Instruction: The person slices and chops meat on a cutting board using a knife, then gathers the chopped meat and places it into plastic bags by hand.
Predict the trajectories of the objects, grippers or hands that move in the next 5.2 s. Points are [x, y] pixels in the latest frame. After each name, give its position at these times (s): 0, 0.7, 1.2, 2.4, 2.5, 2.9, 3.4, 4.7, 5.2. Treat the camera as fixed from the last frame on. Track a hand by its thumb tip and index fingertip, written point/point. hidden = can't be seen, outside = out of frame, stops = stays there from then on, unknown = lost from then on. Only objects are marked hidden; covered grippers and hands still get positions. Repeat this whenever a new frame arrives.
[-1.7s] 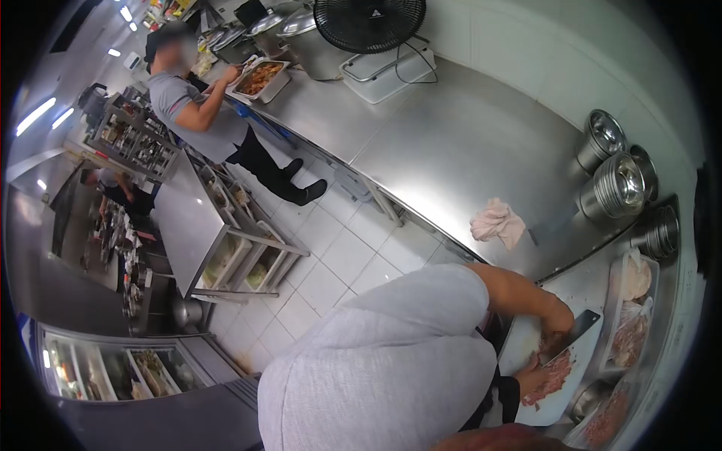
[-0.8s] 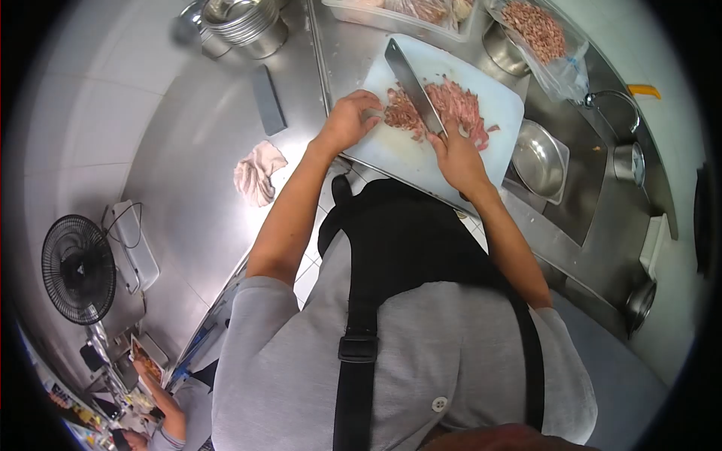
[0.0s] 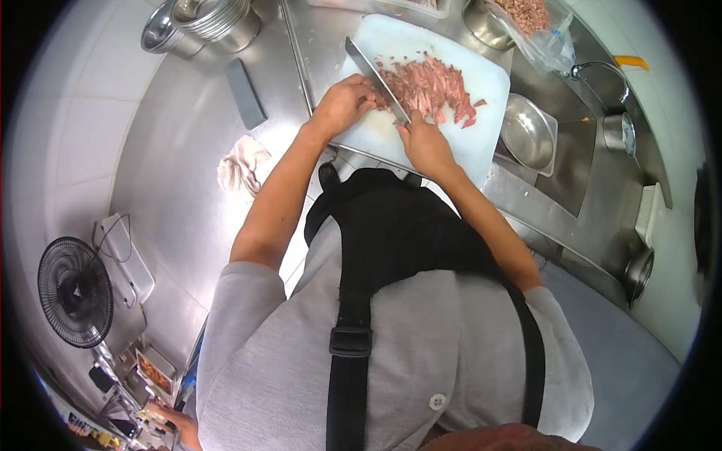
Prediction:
large kitchen knife: [379, 83] [377, 83] [371, 85] [380, 73] [413, 74] [496, 107] [434, 84] [500, 93] [505, 94]
pile of cut meat: [422, 89] [423, 89] [423, 90] [424, 89] [407, 93] [430, 90] [426, 96] [427, 95] [442, 101]
left hand: [371, 109]/[369, 99] [367, 107]/[370, 101] [365, 102]/[367, 97] [358, 111]/[355, 96] [363, 117]/[348, 86] [418, 127]/[390, 62] [447, 121]/[400, 75] [473, 133]/[474, 104] [456, 131]/[460, 84]
right hand: [400, 128]/[413, 125] [398, 129]/[412, 122] [391, 129]/[405, 122] [401, 121]/[415, 118] [431, 127]/[442, 122] [490, 146]/[499, 129] [468, 121]/[458, 97] [499, 137]/[504, 134] [493, 144]/[499, 146]

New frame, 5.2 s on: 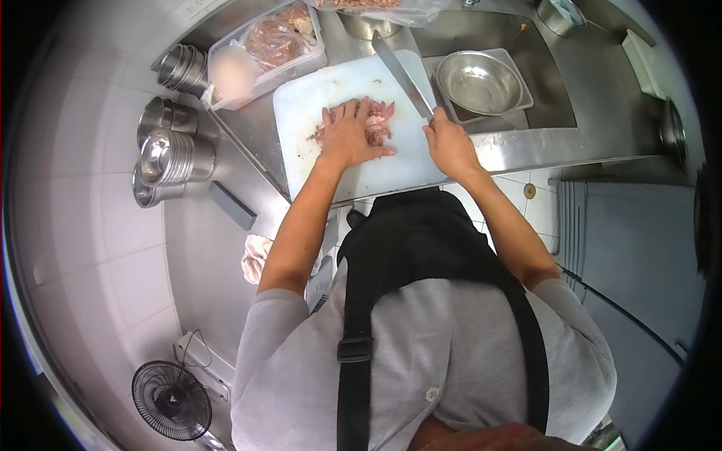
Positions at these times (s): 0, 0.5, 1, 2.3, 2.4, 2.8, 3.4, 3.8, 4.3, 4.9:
large kitchen knife: [404, 77] [398, 84] [386, 93] [369, 105] [371, 97] [371, 101] [370, 107] [360, 105] [378, 110] [374, 97]
pile of cut meat: [361, 124] [342, 133] [358, 135] [356, 130] [358, 127] [359, 126] [358, 135] [356, 134] [354, 144] [350, 139]
left hand: [389, 139]/[366, 98] [392, 111]/[370, 99] [370, 111]/[361, 104] [372, 138]/[347, 105] [381, 151]/[350, 105] [370, 147]/[346, 105] [359, 125]/[354, 117] [359, 130]/[354, 124] [347, 112]/[346, 106] [341, 121]/[338, 112]
right hand: [425, 128]/[433, 124] [424, 131]/[431, 126] [413, 134]/[420, 128] [397, 146]/[405, 141] [399, 137]/[409, 132] [398, 141]/[408, 136] [399, 147]/[408, 140] [388, 143]/[399, 137] [402, 150]/[411, 145] [400, 144]/[410, 137]

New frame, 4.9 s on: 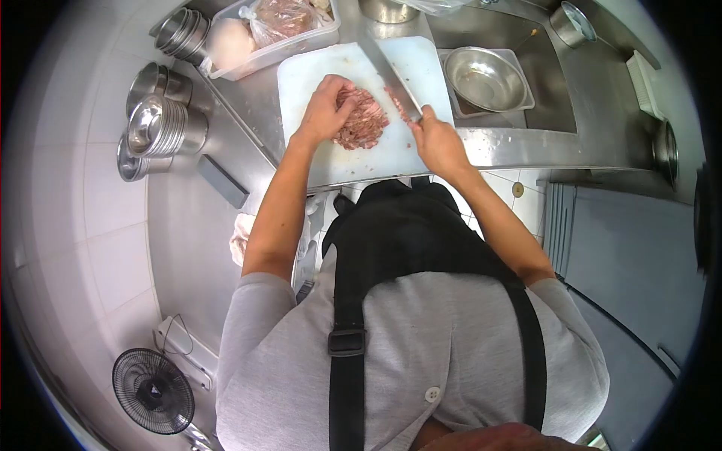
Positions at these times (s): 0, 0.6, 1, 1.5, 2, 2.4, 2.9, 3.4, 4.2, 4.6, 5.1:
large kitchen knife: [390, 78] [374, 96] [381, 106] [376, 103] [369, 102] [387, 94] [363, 101] [396, 65] [375, 107] [371, 112] [367, 98]
left hand: [353, 99]/[350, 89] [366, 118]/[360, 103] [364, 114]/[358, 99] [360, 109]/[357, 103] [357, 111]/[355, 105] [353, 113]/[351, 106] [353, 114]/[350, 106] [369, 127]/[347, 100] [359, 125]/[345, 106] stops
right hand: [413, 128]/[422, 123] [399, 141]/[409, 136] [407, 144]/[417, 136] [403, 145]/[414, 140] [395, 146]/[404, 138] [411, 138]/[419, 130] [388, 146]/[398, 140] [418, 114]/[429, 108] [406, 148]/[416, 146] [403, 154]/[414, 150] [394, 136]/[404, 131]

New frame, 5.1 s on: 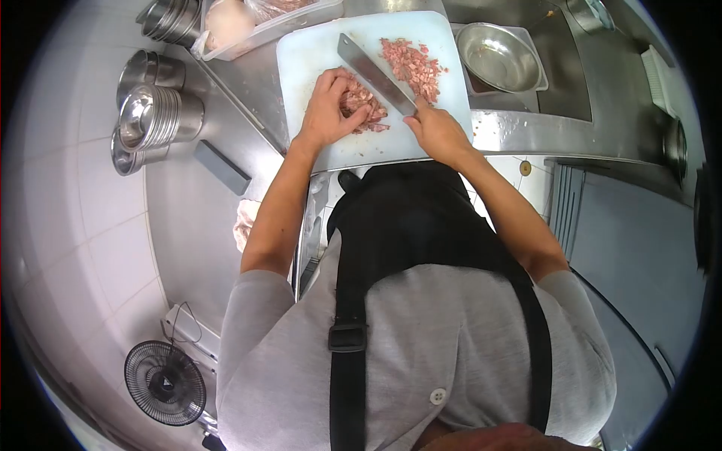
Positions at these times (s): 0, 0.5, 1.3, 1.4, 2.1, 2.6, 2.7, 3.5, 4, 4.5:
large kitchen knife: [377, 77] [379, 93] [389, 65] [389, 66] [382, 78] [373, 71] [370, 75] [371, 79] [378, 59] [375, 72]
left hand: [366, 111]/[352, 87] [364, 113]/[353, 87] [353, 90]/[334, 75] [349, 84]/[337, 74] [374, 120]/[344, 79] [374, 123]/[347, 84] [373, 126]/[345, 85] [375, 120]/[346, 79] [361, 110]/[337, 89] [353, 101]/[339, 82]
right hand: [407, 119]/[418, 113] [410, 140]/[421, 133] [416, 116]/[427, 108] [414, 115]/[426, 107] [417, 122]/[427, 110] [404, 121]/[416, 109] [398, 125]/[410, 113] [398, 123]/[409, 115] [402, 99]/[414, 90] [406, 119]/[417, 113]

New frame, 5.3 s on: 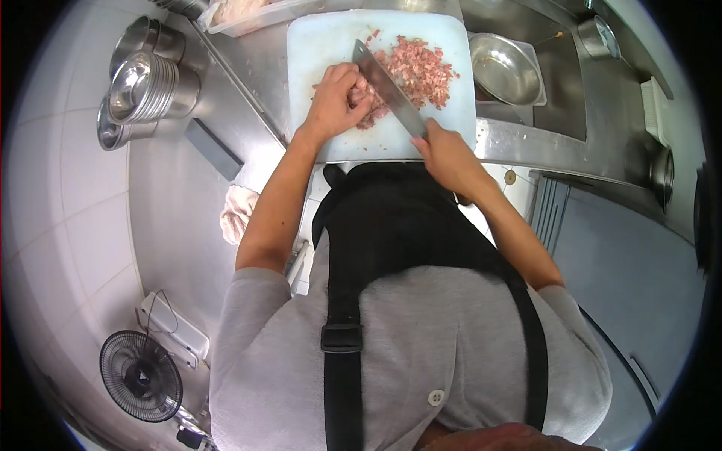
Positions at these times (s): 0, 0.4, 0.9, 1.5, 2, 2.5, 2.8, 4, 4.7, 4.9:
large kitchen knife: [389, 89] [390, 75] [370, 84] [384, 95] [375, 77] [395, 71] [388, 61] [361, 76] [351, 76] [370, 88]
pile of cut meat: [369, 99] [364, 99] [365, 101] [364, 103] [356, 108] [350, 99] stops
left hand: [367, 101]/[359, 86] [362, 104]/[356, 85] [362, 104]/[355, 86] [356, 103]/[351, 90] [366, 122]/[356, 93] [361, 109]/[325, 72] [376, 122]/[341, 74] [357, 111]/[349, 98] stops
right hand: [416, 140]/[427, 136] [415, 122]/[423, 114] [393, 131]/[403, 124] [414, 142]/[424, 134] [402, 123]/[413, 116] [415, 117]/[426, 111] [409, 110]/[420, 104] [391, 118]/[402, 112] [384, 119]/[395, 113] [405, 134]/[415, 126]

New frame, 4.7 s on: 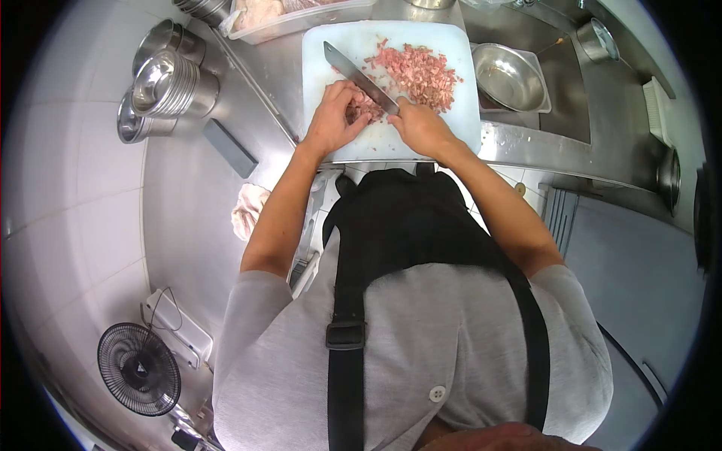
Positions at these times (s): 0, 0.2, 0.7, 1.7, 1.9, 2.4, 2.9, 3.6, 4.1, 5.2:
large kitchen knife: [361, 79] [378, 89] [362, 86] [380, 93] [385, 92] [381, 92] [378, 86] [364, 81] [370, 75] [364, 88]
left hand: [365, 117]/[356, 100] [365, 114]/[356, 100] [366, 116]/[357, 100] [369, 105]/[358, 93] [367, 105]/[358, 99] [365, 105]/[355, 98] [357, 102]/[352, 97] [367, 114]/[356, 98] [371, 108]/[361, 97] [356, 108]/[349, 102]
right hand: [392, 119]/[402, 113] [411, 130]/[421, 124] [390, 126]/[400, 119] [414, 129]/[422, 122] [421, 132]/[430, 124] [415, 130]/[423, 119] [415, 128]/[424, 116] [394, 117]/[404, 110] [399, 115]/[411, 111] [399, 127]/[408, 117]

